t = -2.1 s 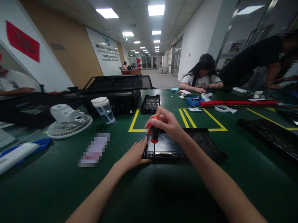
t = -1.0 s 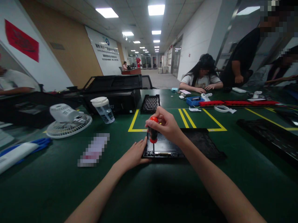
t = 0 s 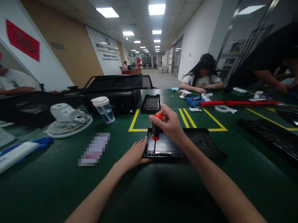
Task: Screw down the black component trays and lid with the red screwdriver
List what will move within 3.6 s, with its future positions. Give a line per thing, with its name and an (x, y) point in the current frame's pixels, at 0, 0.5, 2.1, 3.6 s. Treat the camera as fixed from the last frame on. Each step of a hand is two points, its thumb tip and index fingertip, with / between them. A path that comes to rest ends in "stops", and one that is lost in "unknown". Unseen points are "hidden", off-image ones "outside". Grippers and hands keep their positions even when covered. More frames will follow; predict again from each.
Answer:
red and black screwdriver: (156, 133) (156, 133) (151, 137) (148, 140)
right hand: (150, 118)/(159, 118) (151, 117)/(160, 118) (153, 122)/(145, 124) (149, 126)/(143, 129)

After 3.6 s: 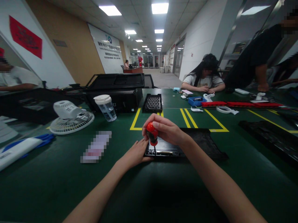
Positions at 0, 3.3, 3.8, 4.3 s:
right hand: (154, 124)/(148, 127) (150, 121)/(159, 123) (149, 123)/(156, 125) (151, 121)/(159, 123)

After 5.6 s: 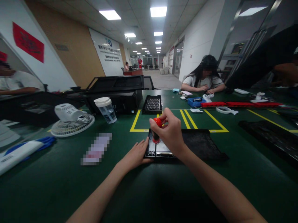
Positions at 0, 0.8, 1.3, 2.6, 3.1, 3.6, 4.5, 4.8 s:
right hand: (152, 120)/(162, 124) (159, 119)/(152, 126) (161, 121)/(153, 123) (157, 123)/(152, 121) (156, 122)/(153, 121) (156, 122)/(155, 120) (158, 121)/(161, 120) (157, 121)/(161, 121)

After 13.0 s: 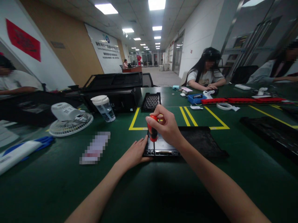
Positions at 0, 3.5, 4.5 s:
right hand: (147, 119)/(155, 121) (155, 120)/(151, 123) (154, 121)/(154, 120)

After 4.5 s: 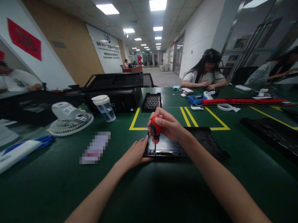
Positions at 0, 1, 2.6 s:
right hand: (156, 121)/(156, 120) (155, 122)/(161, 121) (154, 117)/(166, 122)

